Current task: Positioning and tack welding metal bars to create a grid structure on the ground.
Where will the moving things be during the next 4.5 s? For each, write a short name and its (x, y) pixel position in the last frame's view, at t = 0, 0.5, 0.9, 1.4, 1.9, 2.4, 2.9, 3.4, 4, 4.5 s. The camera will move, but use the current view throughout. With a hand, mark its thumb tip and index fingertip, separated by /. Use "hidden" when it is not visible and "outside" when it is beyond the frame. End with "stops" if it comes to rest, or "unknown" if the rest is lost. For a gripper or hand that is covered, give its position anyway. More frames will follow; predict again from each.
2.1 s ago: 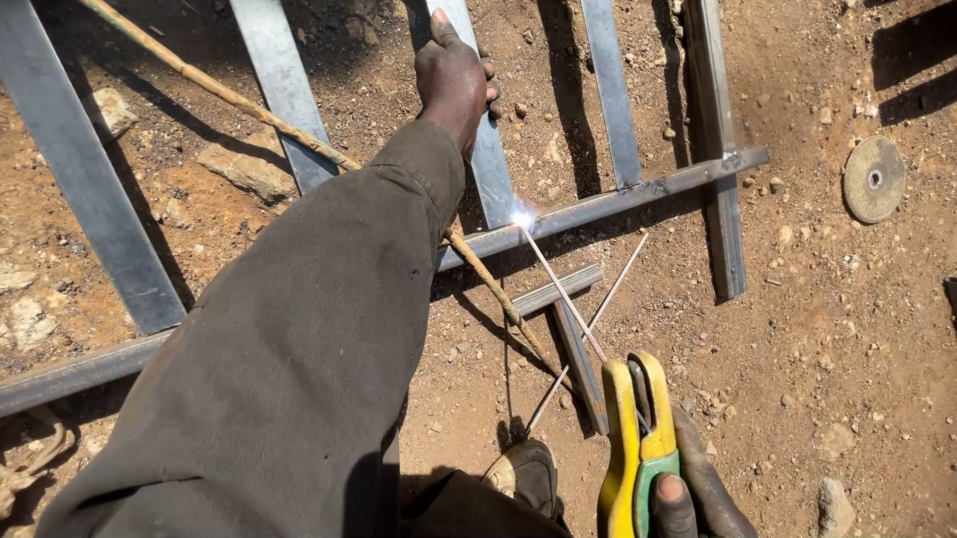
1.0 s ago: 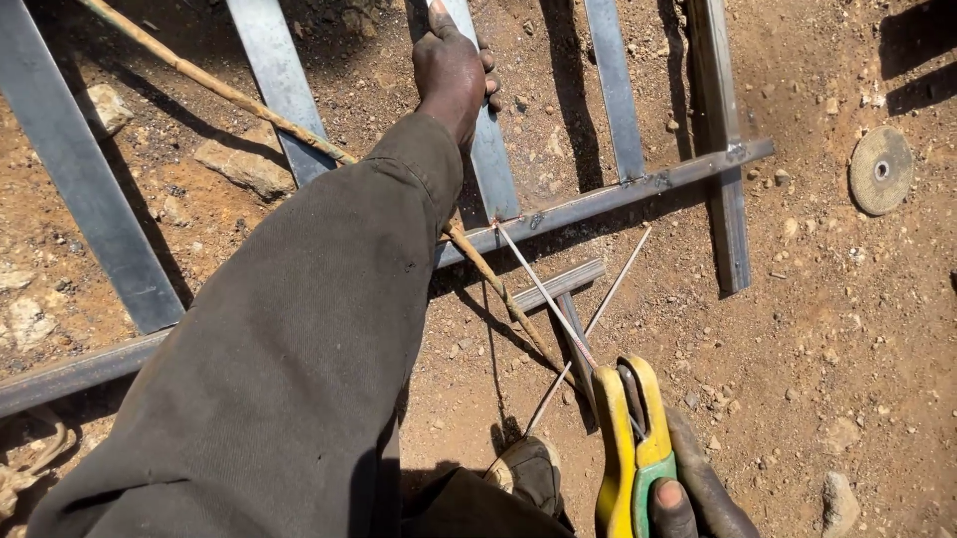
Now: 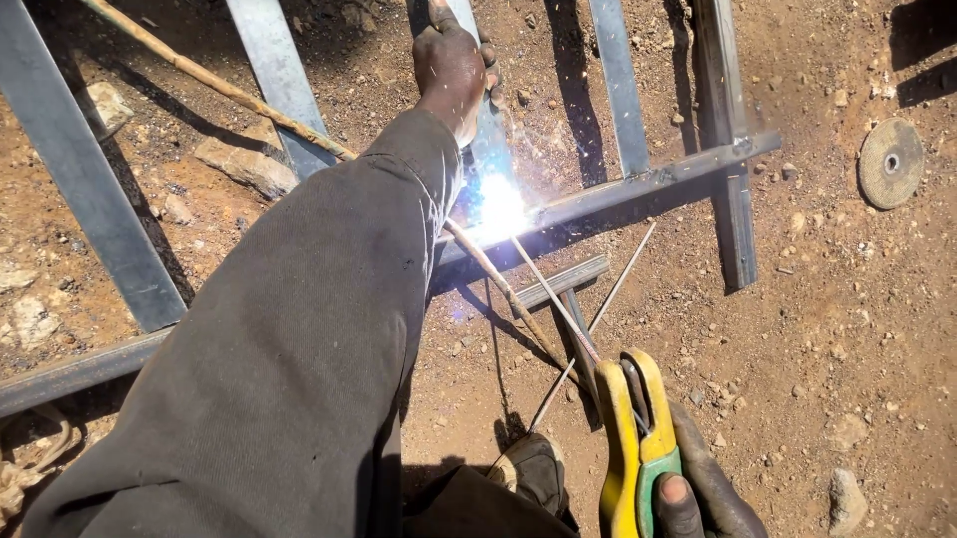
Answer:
yellow and green electrode holder: (640, 453) (637, 452) (783, 363) (680, 70) outside outside outside outside outside outside
left hand: outside/(487, 38) (439, 1)/(487, 36) outside/(488, 33) outside/(468, 2) outside outside outside outside outside outside
right hand: (673, 471)/(666, 409) (667, 470)/(666, 411) (798, 416)/(793, 320) (662, 29)/outside outside outside outside outside outside outside

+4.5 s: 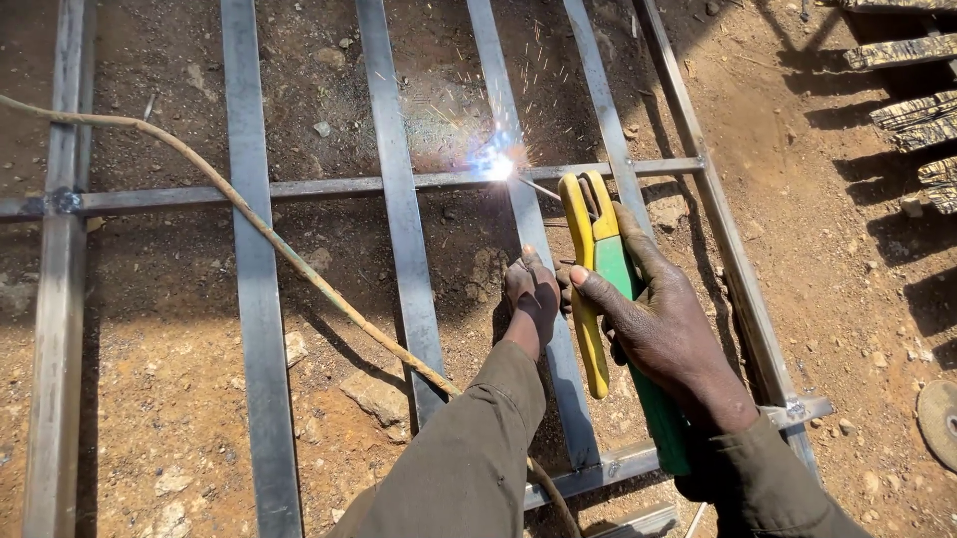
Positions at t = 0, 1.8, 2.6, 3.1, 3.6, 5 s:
yellow and green electrode holder: (613, 284) outside outside stops
T-shaped metal tube hammer: (643, 525) (643, 525) outside outside (184, 459) outside
yellow welding cable: (307, 269) (307, 269) outside outside (121, 461) (143, 531)
left hand: (521, 245)/(530, 270) (550, 270)/(536, 280) outside outside (170, 508)/(168, 510) (202, 462)/(189, 443)
right hand: (581, 274)/(615, 201) outside outside outside outside outside

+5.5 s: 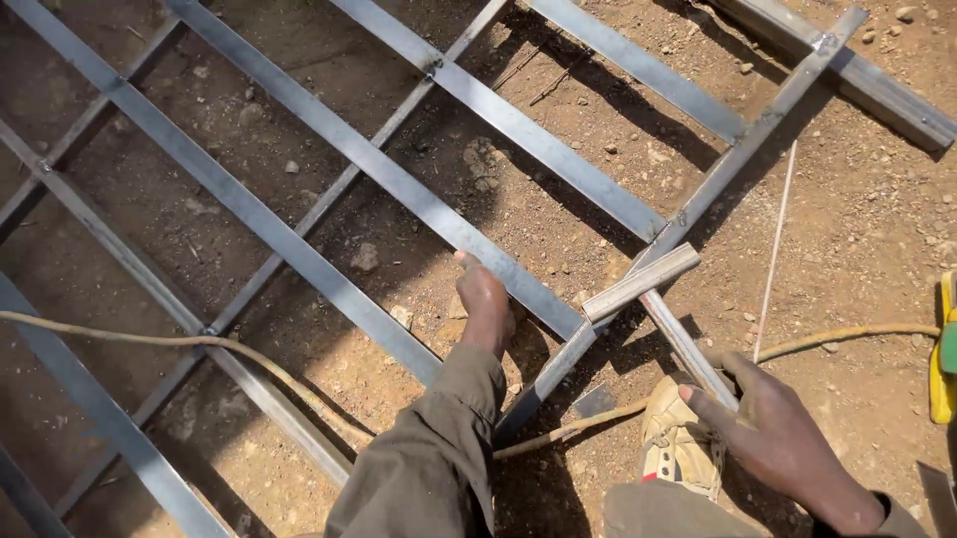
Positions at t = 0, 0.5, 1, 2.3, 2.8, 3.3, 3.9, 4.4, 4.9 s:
T-shaped metal tube hammer: (670, 326) (673, 307) (601, 253) (561, 252) (583, 255) (617, 232) (627, 228) (622, 231) (664, 235)
flat steel bar: (374, 161) (427, 201) (433, 210) (435, 210) (449, 222) (428, 195) (398, 166) (413, 187) (455, 224)
left hand: (461, 251)/(497, 263) (465, 251)/(511, 244) (470, 251)/(502, 251) (461, 241)/(492, 254) (454, 252)/(493, 257) (475, 254)/(534, 251) (484, 268)/(543, 258) (480, 264)/(544, 255) (472, 265)/(531, 255)
right hand: (689, 390)/(700, 356) (690, 377)/(696, 359) (599, 315)/(610, 299) (568, 299)/(593, 273) (583, 312)/(611, 288) (585, 264)/(620, 271) (600, 259)/(590, 284) (594, 260)/(593, 266) (641, 284)/(676, 276)

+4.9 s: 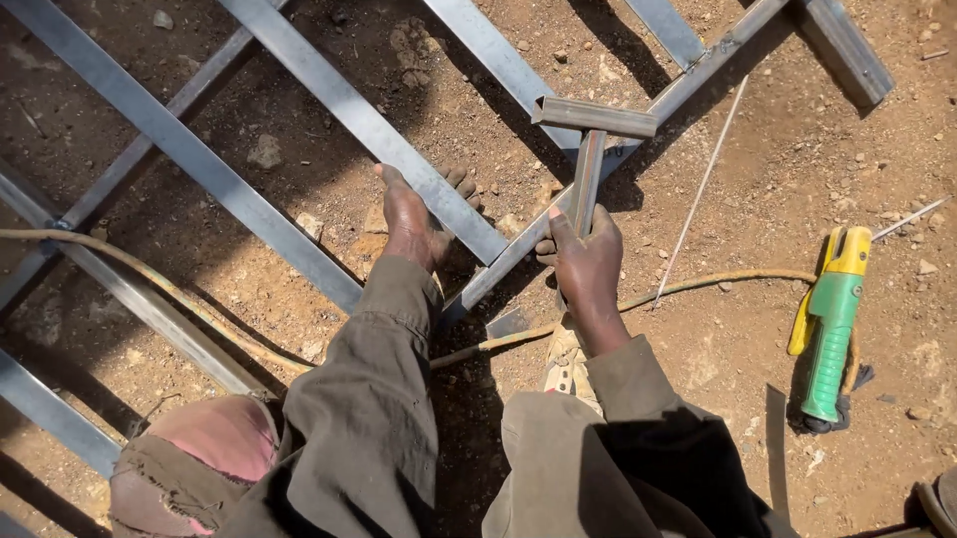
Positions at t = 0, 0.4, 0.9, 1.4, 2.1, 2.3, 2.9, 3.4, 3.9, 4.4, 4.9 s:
T-shaped metal tube hammer: (589, 161) (541, 191) (553, 203) (480, 143) (471, 159) (461, 154) (523, 169) (487, 187) (494, 189) (538, 196) (561, 207)
flat steel bar: (362, 123) (372, 136) (352, 120) (323, 79) (285, 38) (283, 55) (360, 121) (327, 82) (308, 69) (345, 106) (365, 128)
left hand: (380, 174)/(448, 169) (366, 157)/(425, 152) (361, 159)/(423, 153) (359, 154)/(418, 146) (370, 158)/(444, 169) (371, 157)/(447, 167) (349, 152)/(415, 138) (373, 176)/(402, 182) (375, 160)/(415, 169) (362, 162)/(430, 152) (365, 163)/(430, 155)
right hand: (557, 212)/(595, 206) (513, 239)/(528, 235) (527, 250)/(553, 242) (470, 191)/(486, 187) (456, 198)/(495, 195) (459, 201)/(496, 195) (508, 218)/(524, 204) (471, 249)/(512, 210) (469, 241)/(514, 220) (518, 234)/(540, 229) (575, 245)/(575, 212)

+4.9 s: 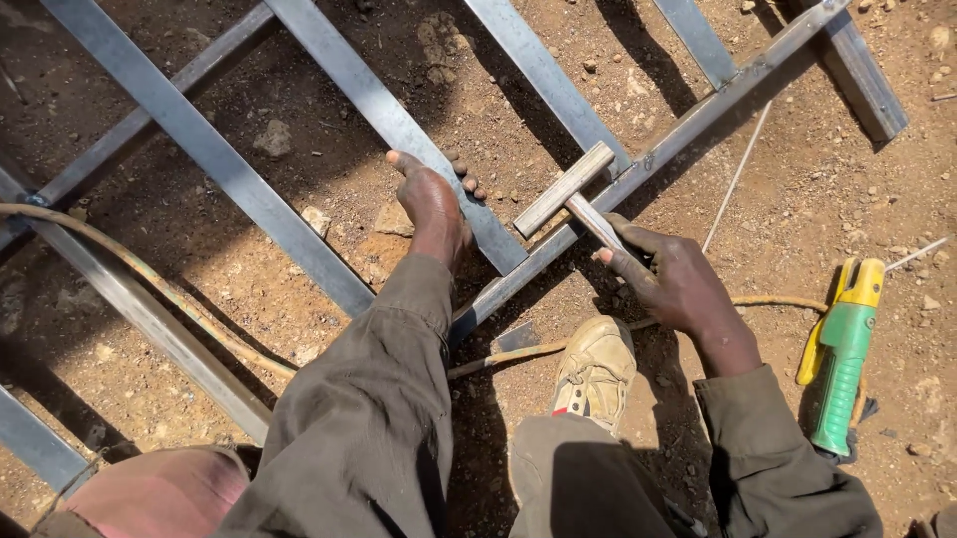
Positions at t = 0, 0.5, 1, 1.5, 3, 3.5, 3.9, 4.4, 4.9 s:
yellow and green electrode holder: (845, 347) (845, 347) (841, 341) (876, 356) (670, 420) stops
T-shaped metal tube hammer: (589, 218) (583, 224) (593, 291) stops
flat steel bar: (389, 120) (379, 109) (328, 57) (334, 67) (421, 153) (419, 155) (422, 158) (426, 162) (429, 164)
right hand: (609, 258)/(607, 224) (605, 261)/(603, 236) (853, 311)/(891, 330) (890, 313)/(863, 315) (678, 440)/(674, 373) (704, 424)/(671, 375) (679, 455)/(669, 374) (697, 424)/(665, 372) (684, 450)/(668, 371)

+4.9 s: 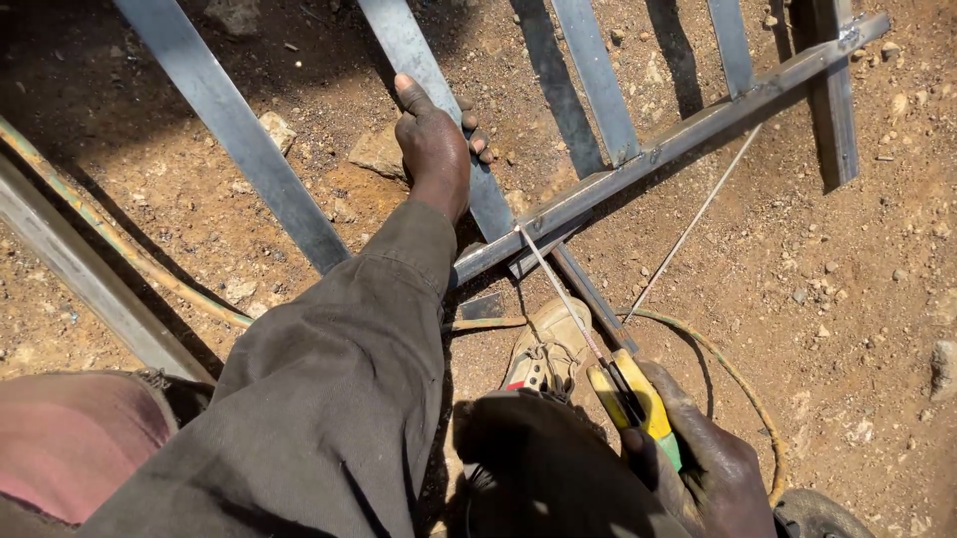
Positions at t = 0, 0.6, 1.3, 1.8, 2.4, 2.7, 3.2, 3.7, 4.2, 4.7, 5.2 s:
yellow and green electrode holder: (644, 415) (630, 422) (626, 424) (630, 420) (632, 416) (660, 417) (653, 267) outside outside outside outside
flat steel bar: (434, 96) (433, 97) (430, 98) (438, 102) (438, 98) (434, 93) outside outside outside outside outside
left hand: (395, 78)/(472, 106) (395, 78)/(470, 106) (395, 77)/(471, 108) (400, 80)/(454, 116) (401, 77)/(472, 106) (400, 72)/(453, 109) outside outside outside outside outside
right hand: (647, 447)/(647, 370) (632, 450)/(624, 373) (627, 449)/(621, 371) (624, 450)/(618, 370) (620, 452)/(612, 372) (659, 420)/(660, 343) unknown

